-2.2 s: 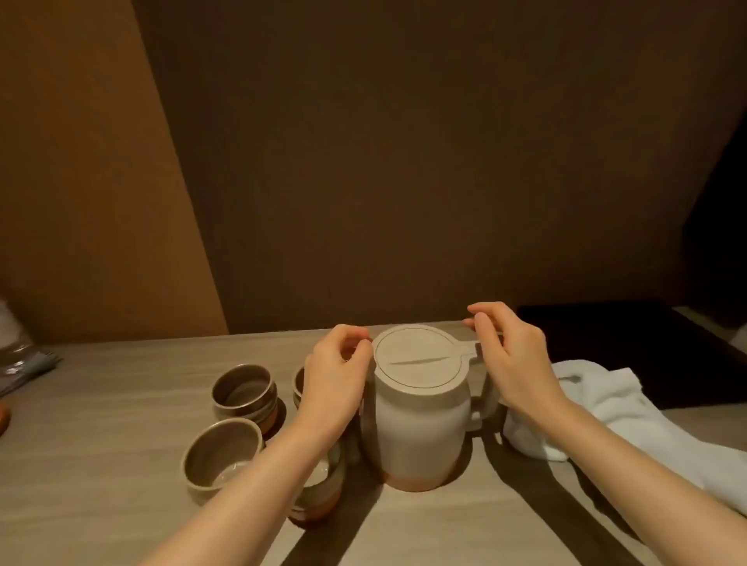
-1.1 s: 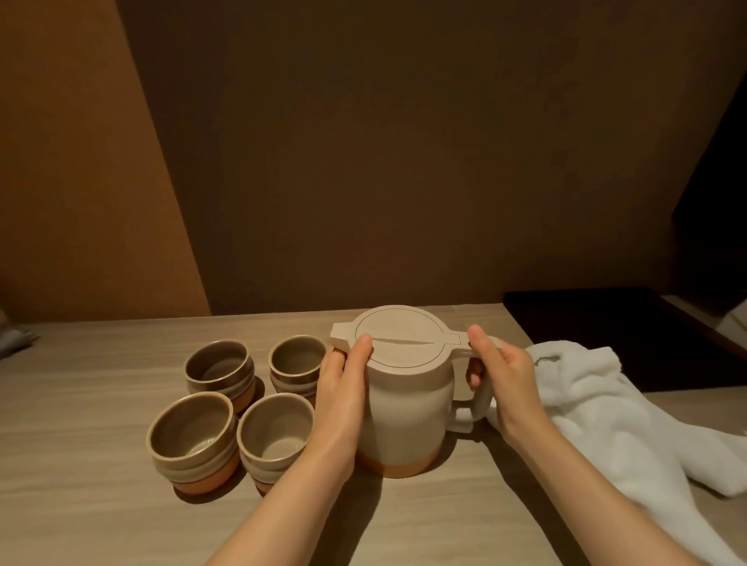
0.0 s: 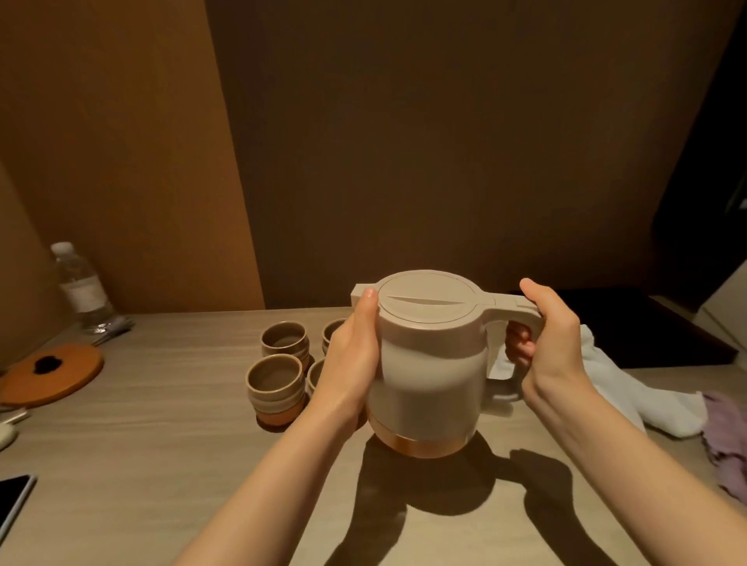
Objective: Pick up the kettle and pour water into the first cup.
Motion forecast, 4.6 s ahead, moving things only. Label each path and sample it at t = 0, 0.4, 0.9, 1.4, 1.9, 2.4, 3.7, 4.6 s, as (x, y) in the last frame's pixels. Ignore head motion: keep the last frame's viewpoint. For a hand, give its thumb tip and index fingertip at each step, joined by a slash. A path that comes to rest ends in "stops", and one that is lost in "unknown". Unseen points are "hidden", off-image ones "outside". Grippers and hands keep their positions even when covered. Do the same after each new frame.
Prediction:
white kettle with orange base: (428, 364) (420, 389) (431, 397) (447, 389) (457, 392) (465, 390) (428, 402) (425, 399)
beige ceramic cup with orange base: (315, 378) (315, 378) (315, 378) (338, 386) (356, 385) (362, 375) (331, 352) (325, 359)
left hand: (369, 286)/(400, 288) (317, 372)/(310, 350) (346, 417)/(306, 380) (370, 402)/(310, 380) (387, 400)/(330, 376) (392, 401)/(340, 357) (353, 394)/(318, 317) (348, 403)/(312, 325)
right hand: (524, 281)/(515, 321) (529, 280)/(521, 333) (528, 297)/(524, 345) (533, 297)/(532, 338) (539, 308)/(536, 346) (550, 307)/(554, 344) (505, 291)/(502, 331) (484, 282)/(494, 325)

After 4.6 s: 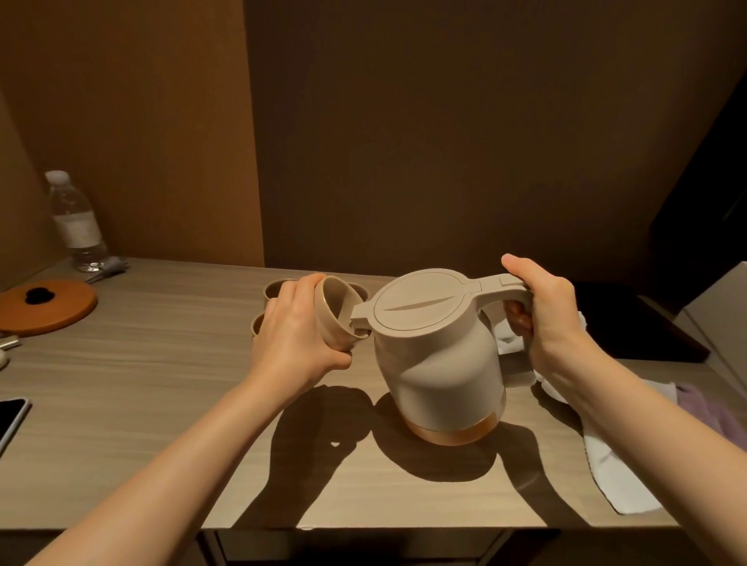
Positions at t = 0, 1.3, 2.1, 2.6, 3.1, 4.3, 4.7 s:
beige ceramic cup with orange base: (338, 313) (334, 334) (335, 335) (336, 335) (337, 338) (345, 337) (356, 326)
left hand: (355, 357)/(326, 279) (362, 371)/(321, 305) (362, 373)/(323, 306) (364, 371)/(323, 306) (364, 375)/(321, 308) (380, 370)/(331, 312) (393, 354)/(339, 301)
right hand: (504, 253)/(509, 294) (489, 253)/(491, 289) (489, 252)/(490, 286) (490, 251)/(491, 286) (487, 252)/(489, 287) (503, 256)/(505, 293) (522, 263)/(521, 300)

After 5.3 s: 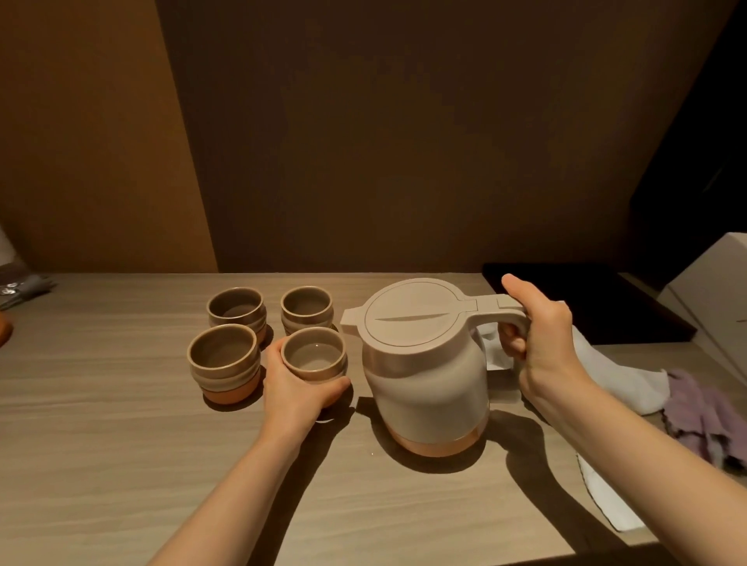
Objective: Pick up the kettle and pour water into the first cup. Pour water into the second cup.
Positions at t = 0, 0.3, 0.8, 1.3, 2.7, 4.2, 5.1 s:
white kettle with orange base: (424, 368) (425, 368) (415, 375) (405, 393) (401, 407) (409, 449) (410, 442)
beige ceramic cup with orange base: (314, 357) (312, 354) (308, 362) (280, 379) stops
beige ceramic cup with orange base: (225, 364) (225, 364) (225, 364) (225, 364) (239, 369) (288, 401) (285, 403)
left hand: (352, 384)/(298, 336) (346, 382)/(292, 335) (333, 393)/(279, 338) (231, 371)/(200, 341) (277, 406)/(224, 342) (313, 451)/(269, 359) (317, 453)/(268, 363)
right hand: (505, 274)/(506, 318) (507, 278)/(506, 321) (500, 281)/(500, 325) (495, 284)/(494, 333) (499, 292)/(494, 343) (462, 306)/(473, 367) (459, 295)/(472, 348)

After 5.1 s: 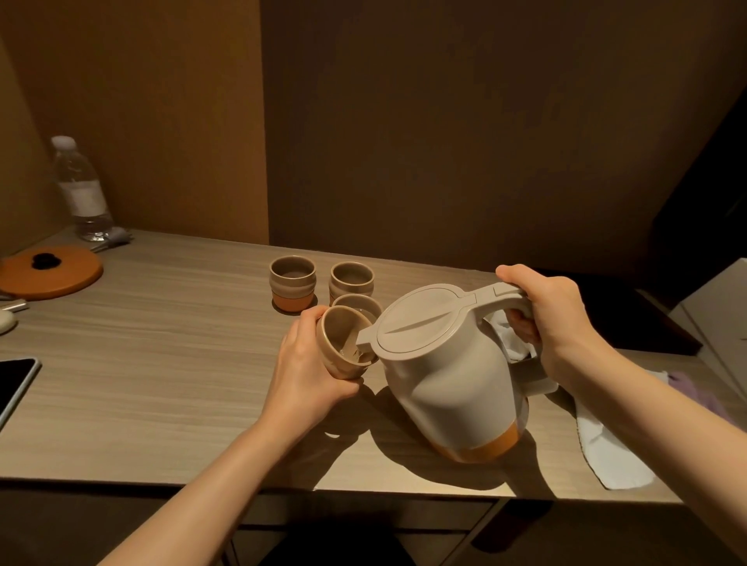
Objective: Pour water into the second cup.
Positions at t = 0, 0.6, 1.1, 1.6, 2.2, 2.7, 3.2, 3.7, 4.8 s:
left hand: (365, 384)/(334, 309) (366, 387)/(336, 313) (365, 390)/(336, 315) (363, 391)/(335, 317) (363, 395)/(332, 322) (362, 394)/(332, 322) (364, 393)/(332, 322) (359, 396)/(331, 325) (374, 399)/(332, 332)
right hand: (499, 265)/(507, 305) (496, 266)/(504, 306) (494, 265)/(503, 306) (491, 266)/(503, 311) (487, 271)/(498, 316) (485, 269)/(494, 312) (482, 267)/(490, 308) (475, 267)/(489, 307) (493, 271)/(502, 314)

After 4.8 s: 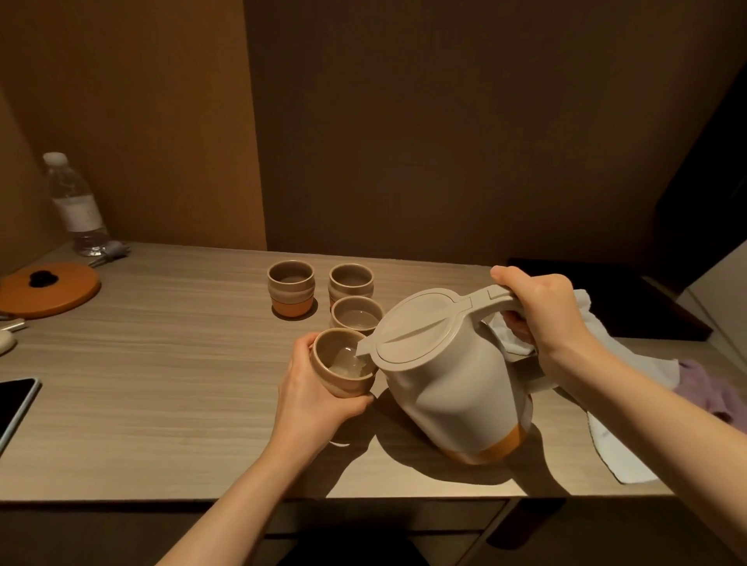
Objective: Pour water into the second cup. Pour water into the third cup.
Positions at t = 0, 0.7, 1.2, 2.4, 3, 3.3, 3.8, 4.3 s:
white kettle with orange base: (451, 377) (470, 381) (453, 366) (447, 360) (448, 356) (447, 354) (449, 358) (451, 378)
beige ceramic cup with orange base: (342, 362) (351, 354) (293, 327) (274, 311) stops
beige ceramic cup with orange base: (350, 281) (350, 281) (350, 281) (350, 281) (354, 280) (353, 280) (353, 249) (337, 284)
left hand: (378, 403)/(331, 336) (381, 385)/(326, 331) (322, 351)/(268, 312) (318, 271)/(295, 251) (374, 293)/(334, 272) (373, 297)/(338, 274) (376, 257)/(334, 226) (372, 295)/(315, 255)
right hand: (493, 266)/(503, 310) (550, 294)/(540, 328) (535, 292)/(523, 321) (525, 285)/(518, 316) (525, 287)/(522, 318) (527, 286)/(521, 318) (530, 290)/(526, 322) (531, 301)/(526, 341)

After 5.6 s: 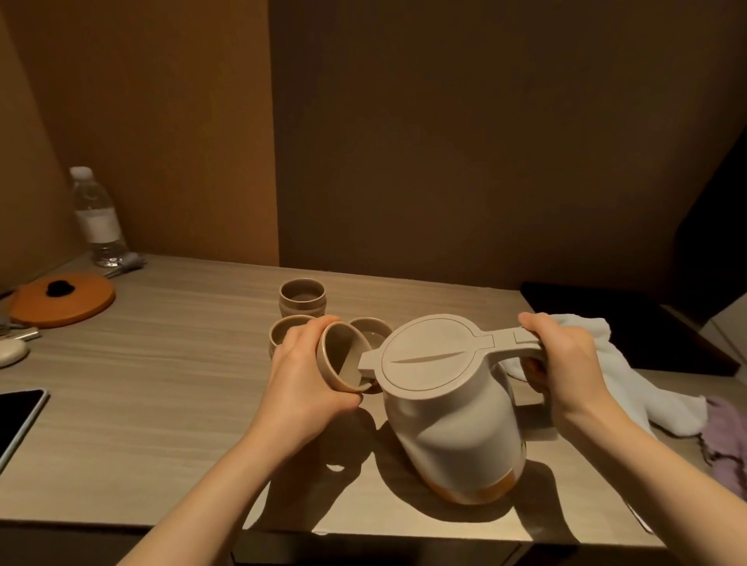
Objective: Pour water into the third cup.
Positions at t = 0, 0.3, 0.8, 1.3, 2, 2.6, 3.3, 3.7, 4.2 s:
white kettle with orange base: (449, 408) (444, 407) (432, 405) (426, 402) (423, 401) (423, 400) (420, 398) stops
beige ceramic cup with orange base: (347, 357) (342, 360) (330, 367) (323, 372) (319, 375) (318, 377) (316, 378) stops
left hand: (364, 399)/(341, 321) (359, 403)/(337, 324) (351, 408)/(321, 328) (345, 414)/(318, 338) (344, 417)/(314, 343) (343, 418)/(314, 344) (341, 420)/(313, 346) (340, 419)/(312, 347) (339, 421)/(309, 350)
right hand: (519, 313)/(527, 359) (507, 306)/(519, 355) (486, 298)/(495, 351) (471, 295)/(482, 343) (464, 294)/(477, 338) (459, 293)/(470, 336) (453, 291)/(464, 336) (450, 288)/(465, 336) (445, 287)/(456, 335)

